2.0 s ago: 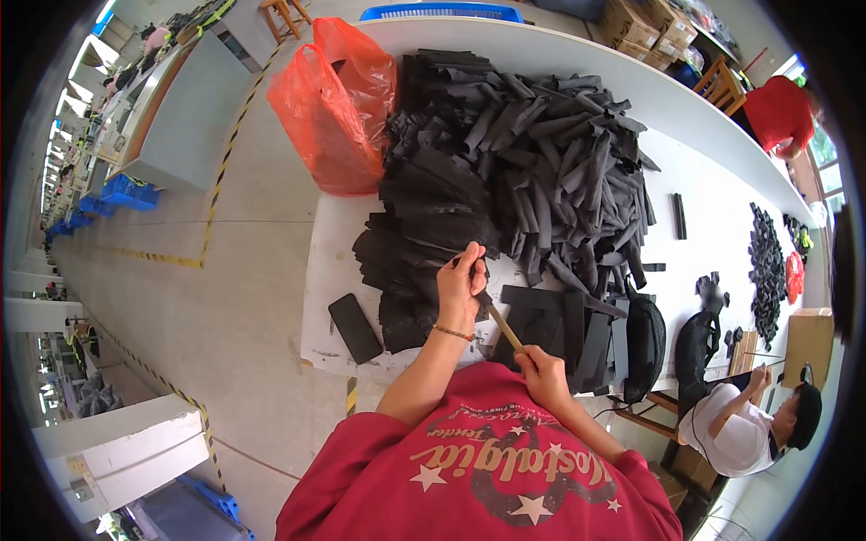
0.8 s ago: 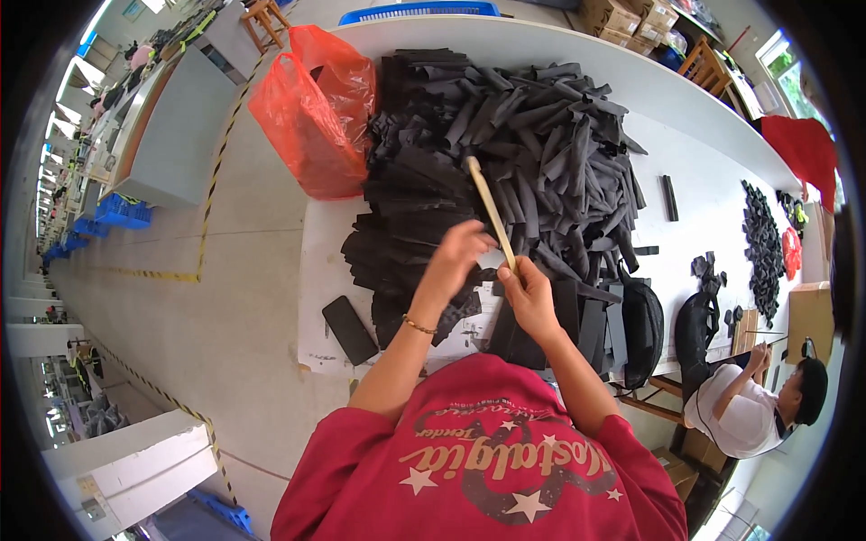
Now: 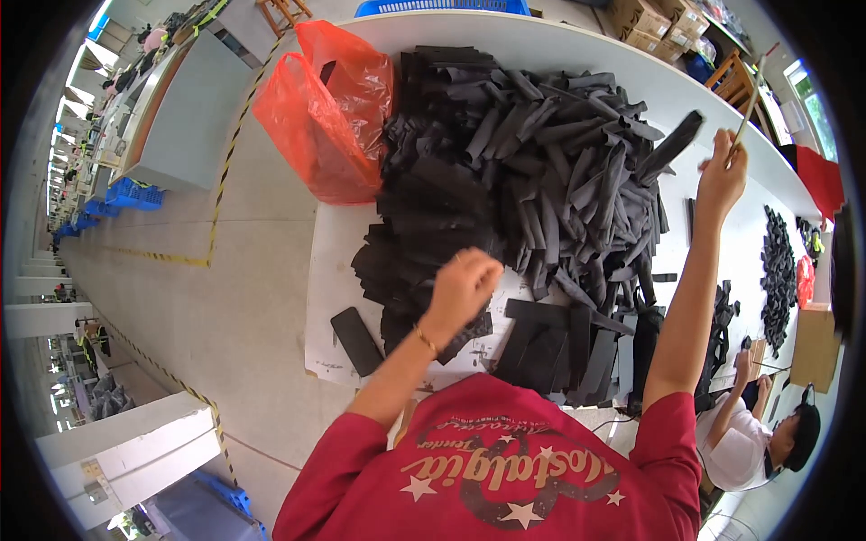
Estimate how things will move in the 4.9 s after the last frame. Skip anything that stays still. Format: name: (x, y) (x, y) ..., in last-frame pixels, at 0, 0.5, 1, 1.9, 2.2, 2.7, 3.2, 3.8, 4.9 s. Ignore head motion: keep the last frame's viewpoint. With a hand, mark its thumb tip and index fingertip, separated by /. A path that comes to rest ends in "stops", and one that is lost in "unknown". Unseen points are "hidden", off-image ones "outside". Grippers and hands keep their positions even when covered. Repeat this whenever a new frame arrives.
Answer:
flat wooden stick: (747, 111) (536, 240) (517, 250) (486, 264) (462, 267) (478, 279) (479, 278) (504, 341) (555, 267)
black fabric tube: hidden hidden (449, 215) (476, 260) (455, 264) (466, 268) (467, 253) (470, 279) (494, 340)
left hand: (494, 273)/(492, 272) (461, 204)/(461, 197) (465, 225)/(466, 215) (489, 260)/(476, 224) (461, 261)/(471, 258) (459, 245)/(470, 241) (474, 251)/(480, 249) (443, 232)/(464, 237) (420, 244)/(442, 249)
right hand: (718, 137)/(712, 139) (577, 274)/(578, 263) (569, 284)/(569, 273) (513, 301)/(508, 287) (484, 309)/(486, 297) (493, 311)/(496, 311) (485, 312)/(489, 315) (519, 379)/(525, 378) (512, 342)/(522, 353)

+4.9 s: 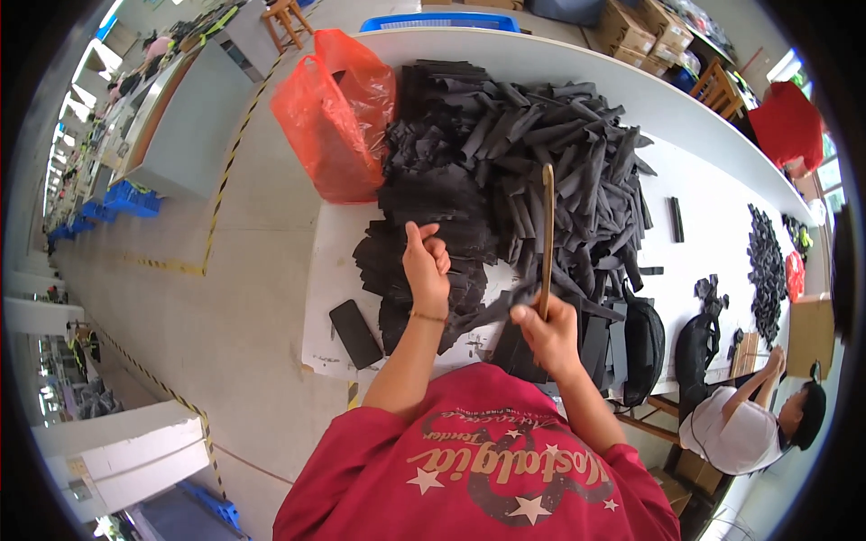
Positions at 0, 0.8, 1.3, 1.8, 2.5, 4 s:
flat wooden stick: (547, 241) (677, 117) (520, 259) (502, 256) (472, 300) (531, 231)
black fabric tube: (492, 311) (623, 142) hidden hidden hidden hidden
black fabric tube: hidden hidden (455, 230) (457, 238) (455, 271) (481, 307)
left hand: (422, 229)/(442, 235) (505, 295)/(502, 296) (458, 234)/(456, 231) (473, 245)/(471, 240) (445, 238)/(456, 241) (417, 238)/(430, 230)
right hand: (510, 312)/(519, 324) (640, 145)/(638, 152) (560, 277)/(561, 270) (537, 274)/(535, 264) (485, 321)/(486, 321) (510, 300)/(512, 293)

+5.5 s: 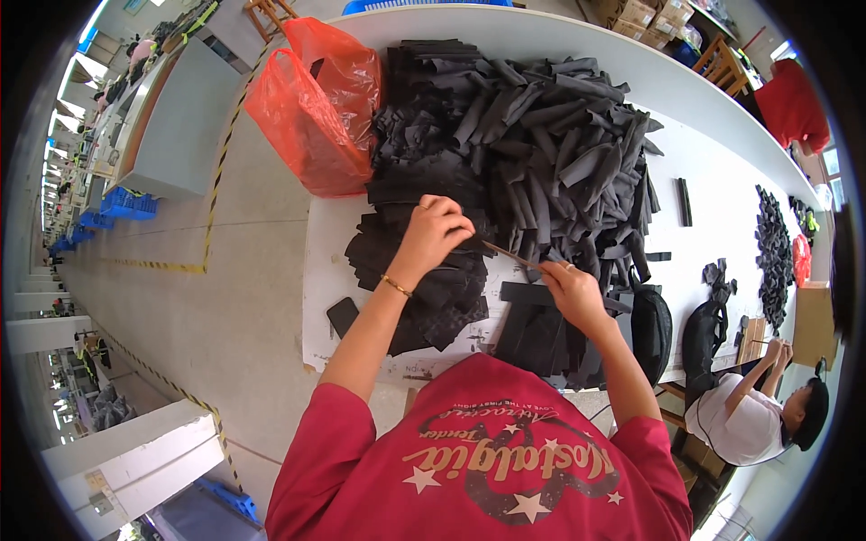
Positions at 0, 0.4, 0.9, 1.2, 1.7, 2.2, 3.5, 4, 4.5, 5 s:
flat wooden stick: (509, 254) (457, 260) (476, 314) (511, 337) (499, 230) (623, 130) hidden (522, 247) (464, 258) (494, 298)
black fabric tube: (457, 235) (455, 255) (445, 274) (469, 281) (504, 280) (566, 222) (660, 256) stops
black fabric tube: hidden hidden hidden hidden hidden hidden (454, 222) (458, 228) (458, 254) (475, 267)
left hand: (471, 235)/(469, 231) (451, 237)/(462, 234) (425, 228)/(439, 237) (421, 211)/(437, 217) (480, 242)/(492, 246) (510, 307)/(510, 321) (465, 227)/(466, 219) (467, 229)/(469, 223) (464, 244)/(470, 237) (467, 232)/(474, 240)
right hand: (547, 276)/(544, 266) (488, 298)/(486, 290) (499, 347)/(501, 346) (535, 374)/(540, 370) (514, 273)/(517, 273) (584, 187)/(575, 190) (630, 190)/(625, 181) (568, 267)/(566, 255) (494, 288)/(495, 274) (508, 329)/(510, 326)

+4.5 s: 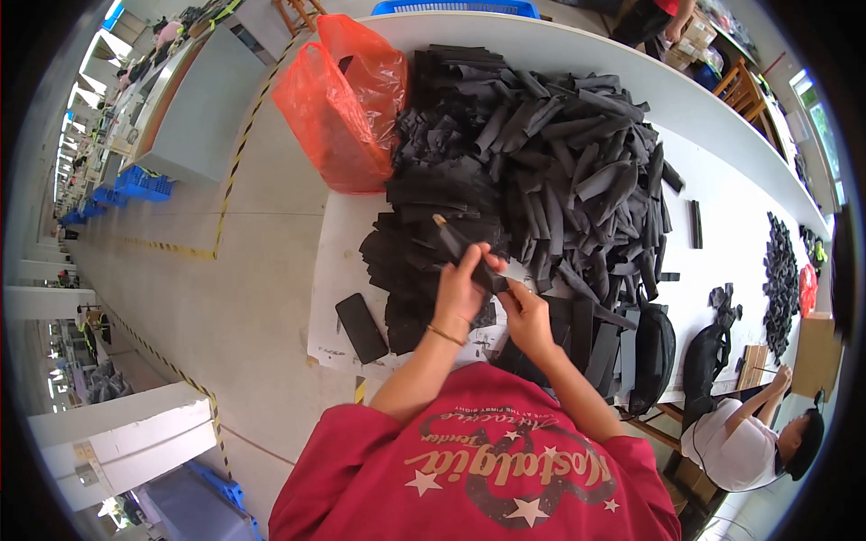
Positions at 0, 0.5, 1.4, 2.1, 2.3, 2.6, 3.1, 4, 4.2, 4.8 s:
flat wooden stick: (476, 264) (503, 305) (505, 334) (567, 208) (615, 196) (717, 170) (574, 216) (475, 266) (477, 262) (521, 320)
black fabric tube: (471, 258) (486, 273) (463, 280) (527, 279) (553, 274) (627, 220) hidden hidden hidden hidden
black fabric tube: hidden hidden hidden hidden hidden hidden (473, 229) (472, 266) (477, 268) (479, 267)
left hand: (477, 249)/(484, 243) (481, 238)/(487, 247) (441, 224)/(458, 233) (529, 289)/(531, 294) (541, 302)/(542, 323) (537, 329)/(535, 342) (482, 230)/(480, 227) (462, 243)/(474, 238) (469, 245)/(481, 248) (443, 221)/(458, 226)
right hand: (503, 295)/(505, 281) (514, 336)/(516, 333) (533, 380)/(536, 379) (535, 269)/(538, 274) (571, 241)/(571, 261) (671, 182)/(656, 192) (598, 264)/(600, 255) (505, 306)/(503, 289) (500, 306)/(501, 299) (533, 357)/(545, 352)

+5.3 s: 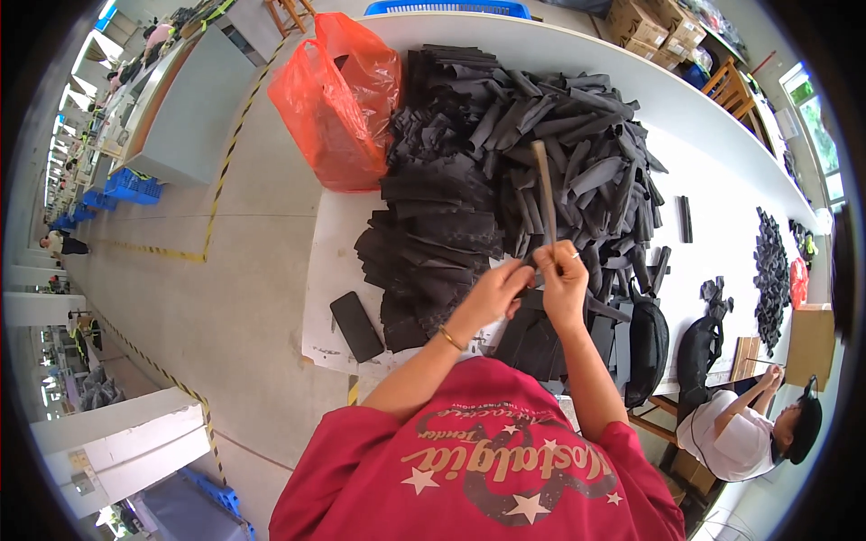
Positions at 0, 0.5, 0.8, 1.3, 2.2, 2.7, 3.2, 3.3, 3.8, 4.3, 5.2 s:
flat wooden stick: (545, 197) (750, 131) (602, 175) (531, 255) (484, 304) (498, 293) (475, 235) (469, 241) (496, 305) (496, 316) (553, 292)
black fabric tube: (528, 270) (680, 141) (666, 193) stops
black fabric tube: hidden hidden (474, 219) (481, 232) (466, 276) (429, 228) (480, 251) (472, 252) (452, 244) (463, 266) (508, 328)
left hand: (530, 272)/(531, 287) (496, 274)/(496, 276) (483, 220)/(483, 218) (492, 233)/(492, 228) (444, 225)/(453, 233) (385, 192)/(398, 189) (470, 222)/(478, 226) (460, 221)/(468, 226) (424, 201)/(440, 206) (426, 227)/(442, 232) (441, 225)/(462, 229)
right hand: (538, 253)/(539, 260) (724, 138)/(713, 134) (618, 229)/(611, 228) (566, 276)/(568, 267) (499, 330)/(501, 331) (532, 335)/(534, 329) (502, 287)/(506, 288) (495, 291)/(499, 291) (512, 337)/(516, 338) (522, 352)/(526, 354) (522, 340)/(525, 341)

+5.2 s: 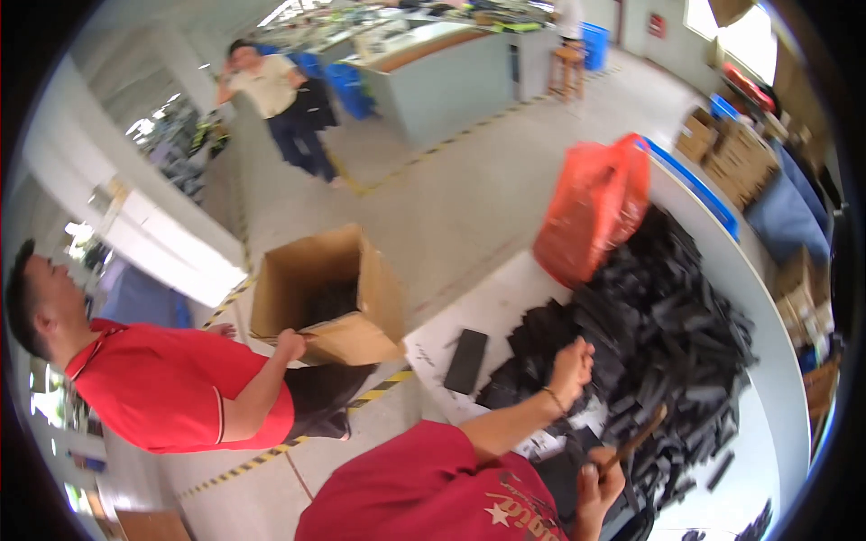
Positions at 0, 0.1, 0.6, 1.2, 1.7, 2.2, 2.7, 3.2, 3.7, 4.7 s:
flat wooden stick: (636, 437) (667, 385) (701, 391) (718, 386) (618, 418) (646, 375) (634, 395) (623, 424) (587, 404) (578, 452)
black fabric tube: (582, 444) (579, 434) (630, 418) (738, 386) hidden hidden hidden hidden hidden hidden
black fabric tube: hidden hidden hidden hidden (588, 365) (609, 392) (581, 379) (587, 387) (591, 401) (576, 386)
left hand: (590, 343)/(599, 356) (603, 348)/(615, 361) (622, 421)/(611, 436) (585, 382)/(588, 378) (591, 369)/(593, 364) (610, 402)/(623, 384) (587, 385)/(590, 378) (587, 384)/(589, 378) (606, 384)/(615, 354) (583, 332)/(588, 341)
right hand: (593, 456)/(592, 459) (617, 430)/(611, 437) (654, 414)/(648, 419) (701, 430)/(694, 427) (618, 456)/(621, 454) (613, 411)/(608, 413) (634, 439)/(631, 431) (644, 462)/(648, 452) (593, 439)/(595, 424) (567, 480)/(576, 484)

